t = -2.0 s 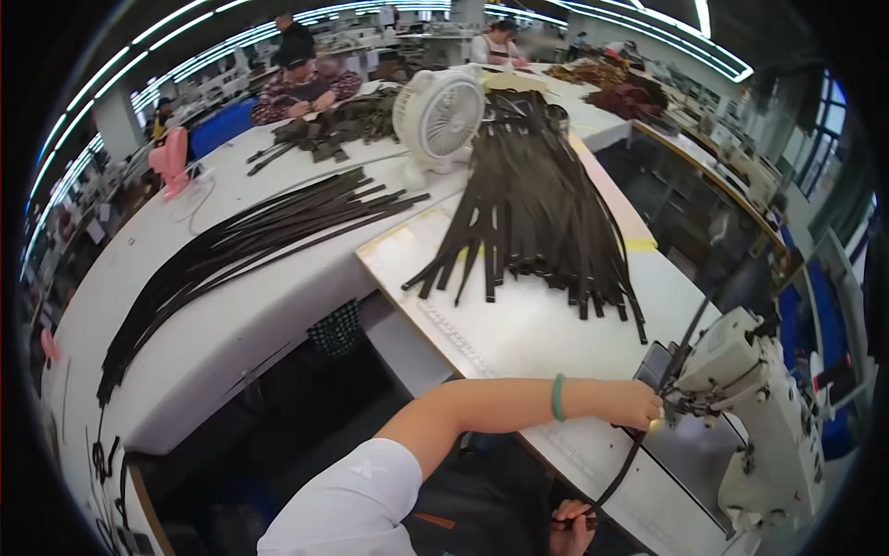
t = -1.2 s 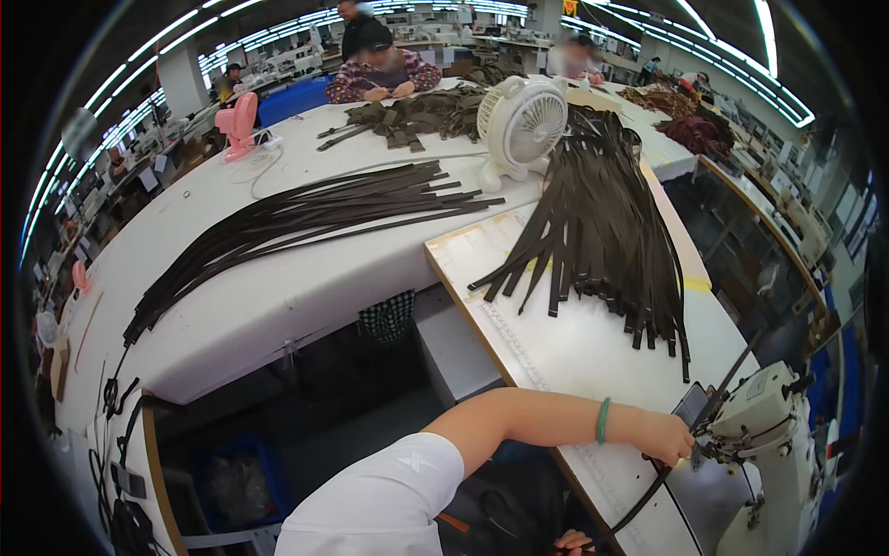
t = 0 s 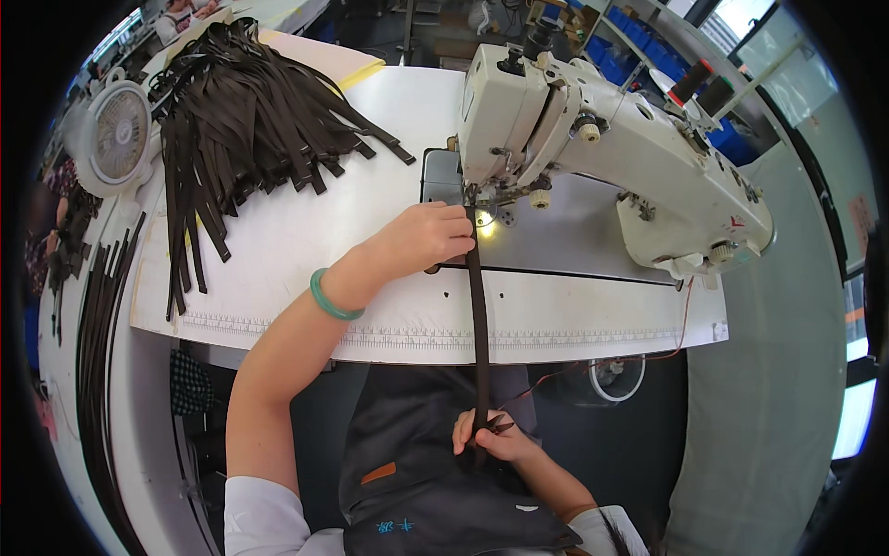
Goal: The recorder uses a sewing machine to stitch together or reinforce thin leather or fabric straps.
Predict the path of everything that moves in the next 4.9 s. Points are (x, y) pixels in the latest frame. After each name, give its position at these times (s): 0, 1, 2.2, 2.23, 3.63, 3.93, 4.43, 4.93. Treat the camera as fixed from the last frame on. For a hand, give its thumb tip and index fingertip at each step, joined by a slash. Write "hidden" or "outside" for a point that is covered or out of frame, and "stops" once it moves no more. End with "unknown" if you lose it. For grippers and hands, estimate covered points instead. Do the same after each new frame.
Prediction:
dark brown strap: (479, 313) (483, 301) (470, 226) (471, 227) (464, 189) (459, 189) (418, 120) (389, 124)
thread snips on a red cord: (500, 427) (506, 387) (506, 297) (506, 297) (660, 280) (709, 279) (748, 278) (753, 279)
left hand: (456, 253)/(458, 247) (454, 254)/(467, 246) (453, 270)/(462, 262) (452, 271)/(461, 263) (454, 194)/(464, 188) (455, 192)/(463, 186) (449, 202)/(444, 199) (452, 213)/(459, 208)
right hand: (480, 435)/(464, 442) (498, 395)/(454, 387) (502, 290)/(484, 276) (502, 290)/(484, 276) (649, 259)/(650, 245) (782, 221)/(787, 214) (770, 239)/(763, 243) (768, 233)/(761, 240)

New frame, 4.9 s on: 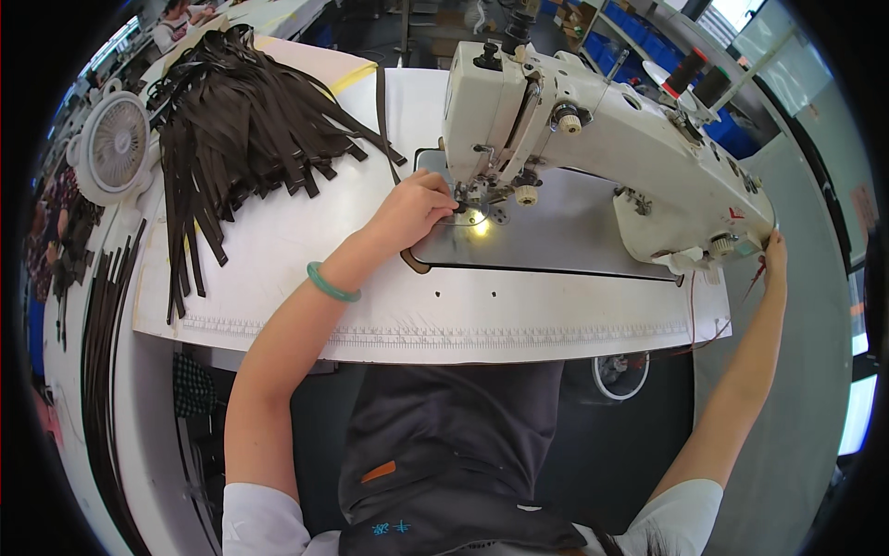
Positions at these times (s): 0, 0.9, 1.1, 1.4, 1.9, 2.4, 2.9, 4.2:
dark brown strap: (382, 125) (384, 121) (387, 119) (388, 117) (396, 119) (392, 149) (374, 154) (471, 262)
thread snips on a red cord: (758, 274) (745, 266) (742, 271) (740, 273) (788, 273) (736, 267) (697, 293) (498, 310)
left hand: (448, 212)/(454, 207) (436, 211)/(456, 209) (445, 215)/(457, 211) (443, 214)/(458, 210) (450, 208)/(466, 207) (456, 241)/(453, 238) (465, 247)/(465, 244) (469, 434)/(465, 433)
right hand: (773, 226)/(766, 234) (769, 238)/(762, 239) (771, 243)/(763, 238) (766, 243)/(756, 239) (785, 228)/(787, 230) (764, 249)/(757, 240) (695, 272)/(684, 266) (486, 299)/(476, 293)

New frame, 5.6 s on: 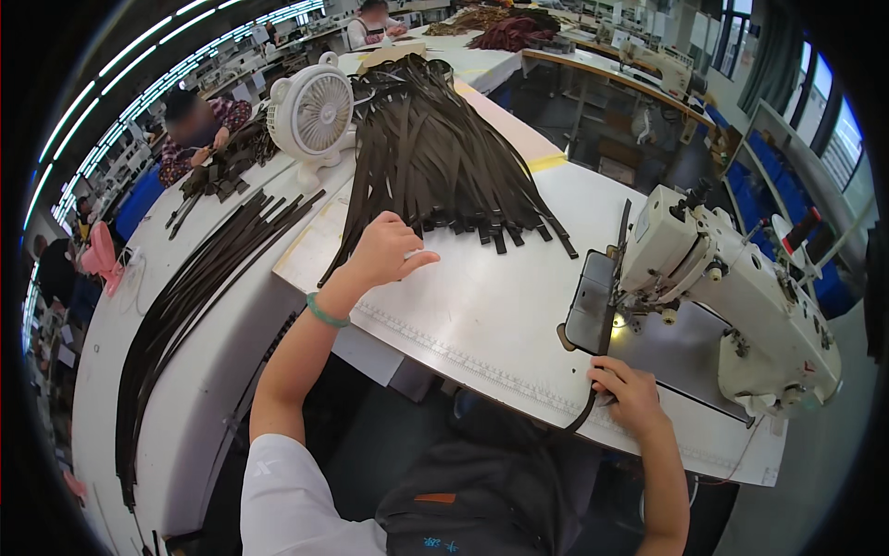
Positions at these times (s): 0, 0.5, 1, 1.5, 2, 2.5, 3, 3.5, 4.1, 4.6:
dark brown strap: (594, 392) (602, 347) (604, 341) stops
dark brown strap: hidden hidden hidden hidden (480, 151) (412, 90) (324, 288) (305, 320) (447, 384) (514, 382)
left hand: (425, 241)/(419, 237) (482, 206)/(493, 199) (482, 220)/(487, 220) (416, 96)/(419, 93) (510, 208)/(515, 202) (360, 80)/(371, 80) (438, 419)/(442, 407) (415, 440)/(424, 448) (447, 430)/(459, 421) (541, 357)/(571, 357)

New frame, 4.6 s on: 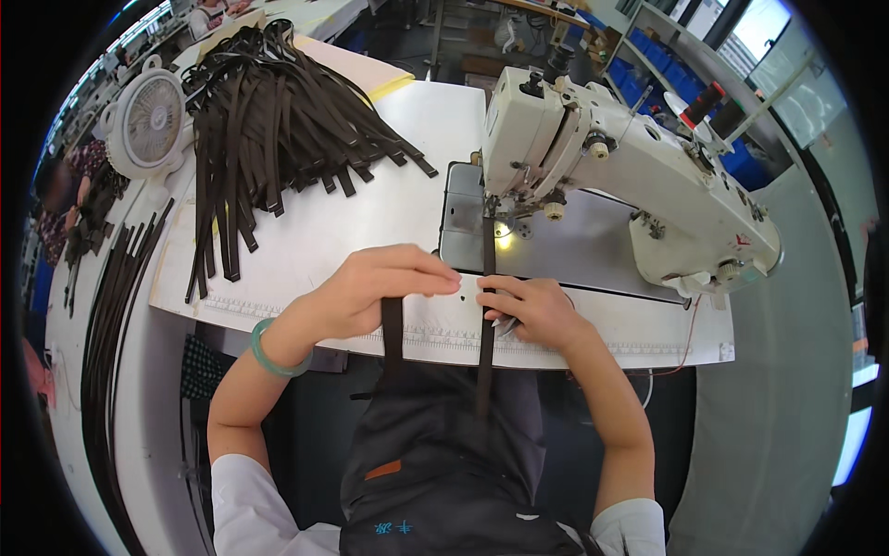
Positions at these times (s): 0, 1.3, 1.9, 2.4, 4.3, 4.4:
dark brown strap: (489, 253) (491, 250) (490, 226) (490, 210) (478, 207) (477, 206)
dark brown strap: (392, 334) (442, 320) stops
thread snips on a red cord: (506, 325) (510, 332) (519, 286) (535, 291) (750, 291) (749, 289)
left hand: (414, 296)/(446, 287) (475, 275)/(481, 244) (466, 261)/(477, 255) (475, 238)/(480, 228) (477, 220)/(484, 201) (476, 220)/(483, 202)
right hand: (506, 315)/(487, 302) (502, 318)/(495, 308) (519, 284)/(502, 270) (526, 282)/(521, 268) (778, 270)/(772, 267) (778, 269)/(772, 267)

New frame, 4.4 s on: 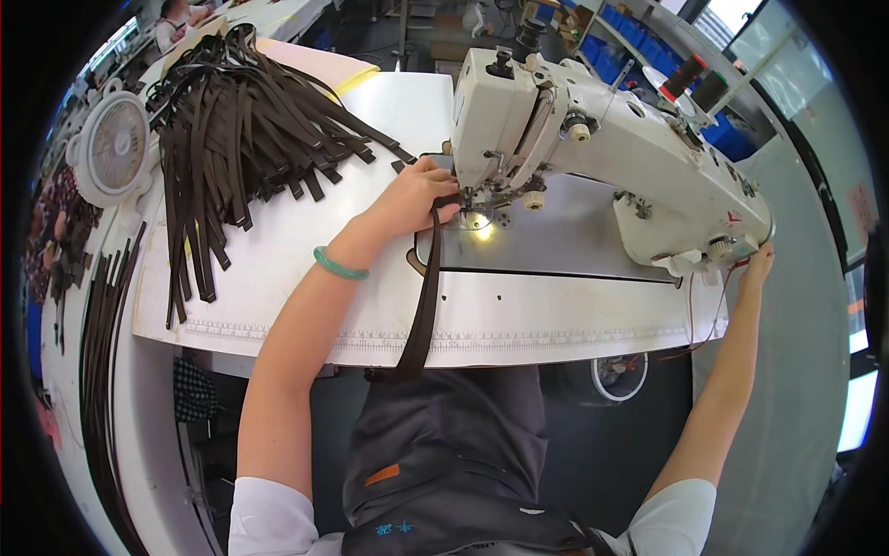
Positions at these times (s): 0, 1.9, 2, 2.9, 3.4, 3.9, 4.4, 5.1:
dark brown strap: (450, 199) (441, 123) stops
dark brown strap: (424, 317) (451, 323) (451, 324) (450, 327) (453, 327) (453, 323) (458, 324) (475, 309)
thread snips on a red cord: (740, 261) (747, 266) (747, 268) (746, 270) (752, 266) (759, 262) (728, 278) (620, 272)
left hand: (451, 211)/(457, 191) (450, 243)/(461, 215) (450, 243)/(462, 216) (448, 244)/(460, 219) (448, 245)/(462, 222) (446, 245)/(464, 219) (446, 246)/(462, 225) (452, 264)/(464, 257)
right hand: (768, 241)/(762, 238) (770, 227)/(763, 234) (771, 229)/(763, 235) (769, 237)/(761, 234) (781, 226)/(772, 225) (778, 219)/(778, 222) (754, 249)/(744, 242) (611, 261)/(611, 249)

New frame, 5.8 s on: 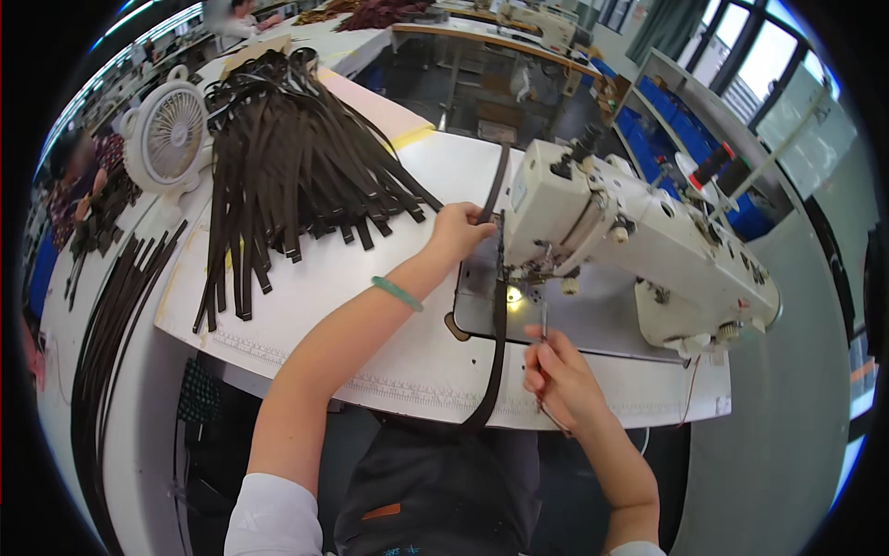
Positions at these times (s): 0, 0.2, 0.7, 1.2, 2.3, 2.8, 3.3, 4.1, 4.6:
dark brown strap: (497, 181) (497, 193) (425, 141) (102, 297) hidden hidden hidden hidden hidden
dark brown strap: (496, 368) (496, 368) (496, 368) (496, 368) (501, 403) stops
thread snips on a red cord: (543, 334) (497, 289) (486, 290) (530, 447) (506, 477) (507, 462) (505, 470) (504, 445) (504, 474)
left hand: (491, 230)/(488, 223) (486, 241)/(486, 232) (405, 166)/(414, 170) unknown
right hand: (543, 344)/(527, 334) (500, 281)/(481, 285) (494, 274)/(474, 269) (499, 451)/(490, 454) (496, 491)/(471, 495) (488, 481)/(469, 481) (483, 490)/(468, 489) (485, 454)/(473, 456) (482, 488)/(468, 490)

